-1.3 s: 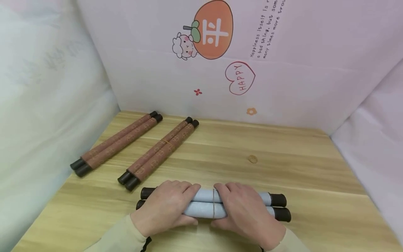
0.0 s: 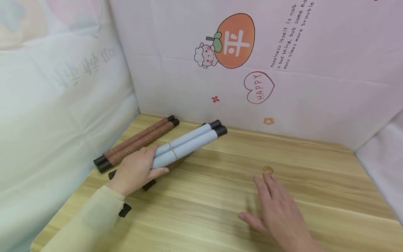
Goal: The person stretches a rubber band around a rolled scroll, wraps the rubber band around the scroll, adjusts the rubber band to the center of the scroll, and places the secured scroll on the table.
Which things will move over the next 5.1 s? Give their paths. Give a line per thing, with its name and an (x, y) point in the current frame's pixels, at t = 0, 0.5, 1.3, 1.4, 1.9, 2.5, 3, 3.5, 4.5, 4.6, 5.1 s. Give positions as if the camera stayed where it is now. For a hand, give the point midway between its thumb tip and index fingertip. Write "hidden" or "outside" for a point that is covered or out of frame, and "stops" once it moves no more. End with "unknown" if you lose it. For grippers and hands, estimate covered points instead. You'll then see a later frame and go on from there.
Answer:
light blue rolled scroll: (172, 151) (161, 140) (164, 143) (164, 143) (164, 143) (163, 142) (163, 143) (163, 145) stops
left hand: (167, 159) (157, 150) (159, 153) (159, 153) (159, 151) (159, 148) (158, 148) (158, 149) (161, 152) (164, 153) (193, 175)
right hand: (252, 195) (257, 198) (259, 204) stops

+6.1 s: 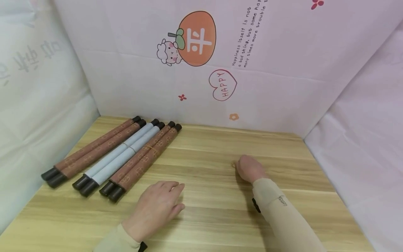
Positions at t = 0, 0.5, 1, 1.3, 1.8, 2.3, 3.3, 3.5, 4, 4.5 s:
thin tan rubber band: (235, 164) (229, 165) (214, 172) (203, 182) (201, 184) (199, 186) (200, 181) (197, 185) (196, 190) (199, 188)
left hand: (187, 195) (192, 191) (198, 181) (202, 175) (199, 176) (199, 173) (194, 175) (195, 172) (204, 180) (196, 179)
right hand: (242, 169) (237, 163) (221, 172) (213, 179) (212, 183) (206, 186) (216, 181) (211, 186) (201, 188) (212, 184)

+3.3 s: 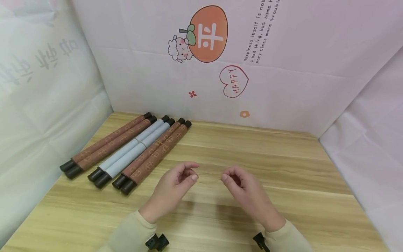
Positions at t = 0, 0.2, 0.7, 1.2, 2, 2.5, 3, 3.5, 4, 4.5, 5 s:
thin tan rubber band: (209, 178) (206, 182) (205, 187) (208, 185) (211, 196) (210, 195) (212, 195) (213, 198) stops
left hand: (203, 172) (204, 169) (213, 177) (205, 176) (215, 193) (194, 176) (147, 147) (122, 139) (119, 140) (124, 141) (124, 141)
right hand: (225, 179) (220, 184) (210, 185) (221, 182) (220, 190) (216, 191) (217, 195) (219, 197) (221, 199) stops

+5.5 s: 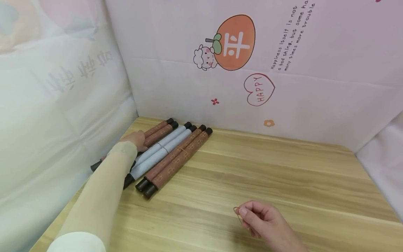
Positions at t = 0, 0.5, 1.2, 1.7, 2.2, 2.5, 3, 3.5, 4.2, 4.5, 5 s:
brown patterned rolled scroll: (139, 143) (137, 143) (132, 139) (132, 144) (145, 154) (153, 167) (161, 182) (171, 195) (177, 203) (179, 204) (184, 207)
thin tan rubber band: (237, 213) (237, 213) (236, 215) (236, 214) (238, 211) (240, 211) (246, 210) (256, 205) (255, 195) (251, 198) (242, 202)
left hand: (148, 142) (146, 145) (143, 137) (147, 144) (160, 150) (170, 162) (179, 178) (186, 192) (191, 201) (193, 203) (198, 207)
right hand: (243, 213) (243, 213) (243, 215) (242, 216) (242, 209) (244, 208) (249, 204) (259, 191) (256, 191) (252, 193) (243, 199)

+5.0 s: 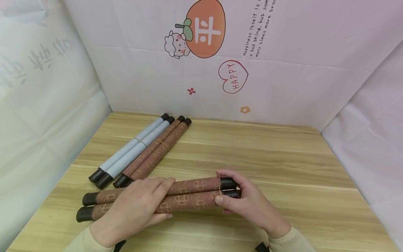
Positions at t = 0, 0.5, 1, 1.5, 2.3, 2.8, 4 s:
thin tan rubber band: (220, 188) (219, 192) (220, 192) (221, 191) (216, 190) (214, 189) (209, 188)
left hand: (177, 197) (179, 199) (180, 199) (181, 197) (196, 194) (197, 192) (200, 186)
right hand: (220, 185) (220, 189) (223, 186) (227, 183) (222, 187) (219, 189) (212, 212)

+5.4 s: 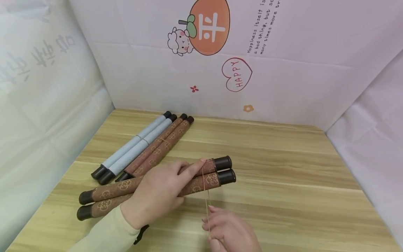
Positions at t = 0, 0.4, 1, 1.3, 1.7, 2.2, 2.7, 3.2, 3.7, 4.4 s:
brown patterned rolled scroll: (159, 187) (157, 182) (159, 180) (162, 179) (164, 181) (165, 186) (158, 186) (155, 185) (153, 187) (152, 187)
thin tan rubber band: (206, 198) (208, 195) (210, 190) (210, 187) (214, 192) (217, 204) (223, 208) (226, 197) (220, 191) (212, 191)
left hand: (197, 179) (193, 173) (193, 170) (191, 170) (193, 177) (194, 186) (198, 185) (202, 187) (205, 185) (206, 184)

